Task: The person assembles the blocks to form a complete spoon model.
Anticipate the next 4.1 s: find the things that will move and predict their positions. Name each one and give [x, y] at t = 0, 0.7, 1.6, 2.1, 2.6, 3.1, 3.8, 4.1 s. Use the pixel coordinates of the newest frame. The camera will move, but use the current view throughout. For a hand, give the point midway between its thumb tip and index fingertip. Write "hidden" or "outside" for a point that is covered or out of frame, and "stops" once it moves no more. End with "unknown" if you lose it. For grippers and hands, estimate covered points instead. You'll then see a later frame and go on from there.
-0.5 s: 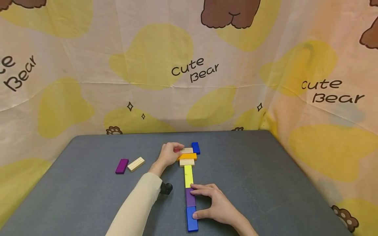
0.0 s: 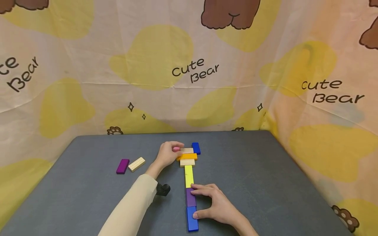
pale wooden block: [137, 164] hidden [137, 163] [136, 164] [137, 164] [137, 162] [155, 153] [166, 150]
left hand: [180, 149] [151, 151] [135, 163] [135, 165] [134, 166] [134, 164] [153, 155] [164, 151]

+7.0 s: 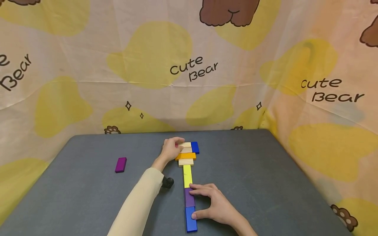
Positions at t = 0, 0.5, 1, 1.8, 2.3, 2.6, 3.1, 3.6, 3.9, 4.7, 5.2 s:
left hand: [182, 144] [182, 144] [168, 147] [140, 152] [120, 161] [118, 164] [116, 167] [116, 167] [115, 166] [114, 161] [116, 160]

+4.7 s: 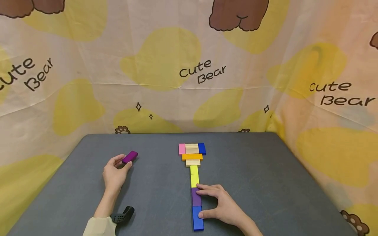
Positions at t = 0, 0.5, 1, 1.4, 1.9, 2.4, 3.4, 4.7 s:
magenta-purple block: [130, 157] [132, 156] [167, 141] [179, 139] [188, 139] [191, 140] stops
left hand: [124, 159] [127, 158] [161, 142] [174, 139] [183, 139] [186, 139] [186, 139] [182, 140]

